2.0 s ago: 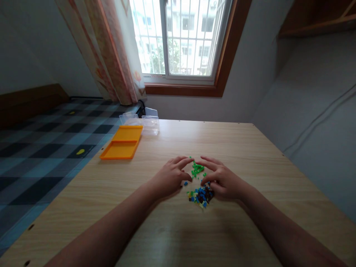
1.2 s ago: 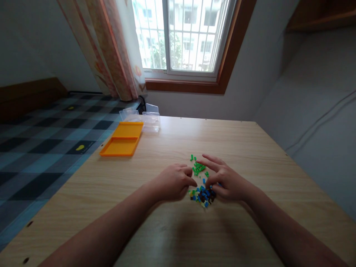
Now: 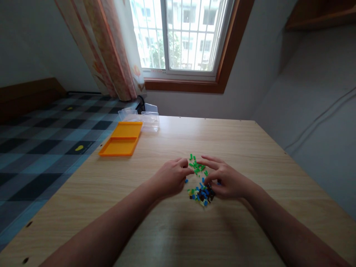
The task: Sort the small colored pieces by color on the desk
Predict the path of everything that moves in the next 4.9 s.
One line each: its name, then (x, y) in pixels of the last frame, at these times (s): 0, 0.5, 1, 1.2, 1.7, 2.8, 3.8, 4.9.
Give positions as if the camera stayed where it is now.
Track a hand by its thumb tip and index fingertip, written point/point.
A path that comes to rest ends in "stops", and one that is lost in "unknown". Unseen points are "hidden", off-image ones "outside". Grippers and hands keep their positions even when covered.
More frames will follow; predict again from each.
left hand: (184, 177)/(194, 175) (184, 174)/(191, 174) (185, 176)/(192, 177) (186, 182)/(194, 184) (186, 188)/(197, 191) (184, 185)/(196, 190) (183, 184)/(196, 189) (184, 177)/(195, 175)
right hand: (213, 184)/(206, 189) (211, 188)/(204, 191) (209, 176)/(206, 178) (210, 169)/(207, 170) (208, 182)/(203, 186) (208, 189)/(203, 195) (208, 187)/(196, 191) (208, 180)/(196, 178)

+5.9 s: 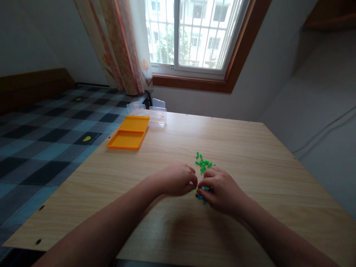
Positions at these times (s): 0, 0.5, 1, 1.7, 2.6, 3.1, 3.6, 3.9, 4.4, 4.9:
left hand: (192, 187)/(193, 191) (190, 163)/(192, 165) (195, 162)/(196, 164) (198, 168)/(190, 170) (204, 170)/(196, 165) (196, 168)/(189, 163) (197, 167)/(195, 167) (196, 184)/(200, 187) (195, 186)/(203, 192) (197, 182)/(196, 187)
right hand: (201, 189)/(200, 193) (200, 188)/(199, 190) (217, 162)/(216, 165) (215, 173)/(219, 172) (210, 167)/(212, 168) (210, 170)/(213, 167) (217, 170)/(218, 170) (215, 188)/(213, 191) (215, 191)/(214, 197) (209, 187)/(212, 192)

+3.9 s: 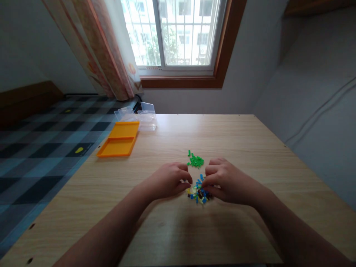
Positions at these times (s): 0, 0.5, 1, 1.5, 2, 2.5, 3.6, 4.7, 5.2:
left hand: (187, 185)/(191, 187) (187, 187)/(195, 191) (189, 182)/(189, 187) (190, 183)/(192, 185) (191, 164)/(192, 166) (190, 175)/(186, 179) (190, 194)/(188, 196) (174, 155)/(174, 158) (188, 182)/(192, 171)
right hand: (205, 186)/(204, 190) (206, 190)/(205, 195) (201, 186)/(205, 190) (204, 180)/(204, 184) (203, 184)/(203, 188) (207, 171)/(206, 174) (210, 157)/(208, 158) (214, 153)/(212, 155) (214, 173)/(208, 164)

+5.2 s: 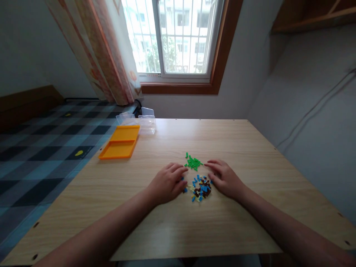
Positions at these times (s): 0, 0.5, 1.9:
left hand: (186, 181)/(189, 171) (195, 203)/(193, 175) (188, 199)/(182, 171)
right hand: (210, 173)/(205, 165) (204, 196)/(200, 177) (197, 204)/(196, 175)

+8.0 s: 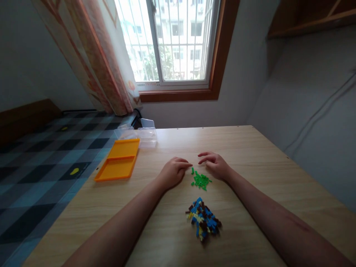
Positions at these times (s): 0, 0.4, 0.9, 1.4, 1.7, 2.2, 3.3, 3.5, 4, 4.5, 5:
small green brick: (192, 171) (189, 167) (187, 168) hidden hidden hidden (185, 166) (185, 165) (185, 166) (186, 162) (183, 155)
small green brick: hidden hidden hidden hidden hidden hidden (202, 166) (201, 166) (200, 166) (200, 164) (196, 160)
left hand: (186, 167)/(194, 167) (187, 167)/(192, 167) (186, 168)/(187, 168) (186, 168)/(186, 168) (185, 167)/(186, 167) (185, 167)/(186, 167) (184, 167)/(187, 166) (184, 167)/(187, 166) (184, 168)/(187, 166) (184, 166)/(187, 163) (184, 167)/(185, 157)
right hand: (207, 164)/(199, 165) (207, 169)/(199, 173) (208, 170)/(199, 173) (205, 177)/(201, 172) (204, 173)/(203, 171) (205, 179)/(202, 178) (204, 167)/(202, 166) (204, 165)/(202, 167) (203, 165)/(201, 166) (204, 163)/(199, 164) (203, 164)/(196, 163)

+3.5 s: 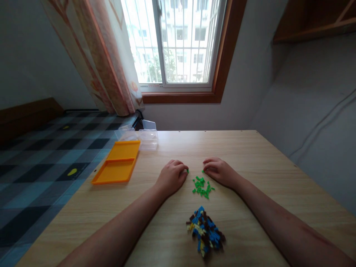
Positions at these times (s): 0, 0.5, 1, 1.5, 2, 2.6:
small green brick: (187, 171) (187, 171) (187, 167) (185, 160) (183, 158) (183, 155)
small green brick: (203, 171) (202, 171) (203, 170) (198, 166) (191, 158) (189, 157)
left hand: (186, 172)/(189, 171) (186, 173)/(189, 171) (186, 171)/(189, 168) (186, 172)/(187, 162) (183, 164)/(182, 153) (181, 160)/(185, 157)
right hand: (206, 171)/(204, 173) (205, 170)/(203, 172) (207, 169)/(202, 170) (206, 169)/(198, 168) (195, 157)/(189, 156) (192, 158)/(188, 158)

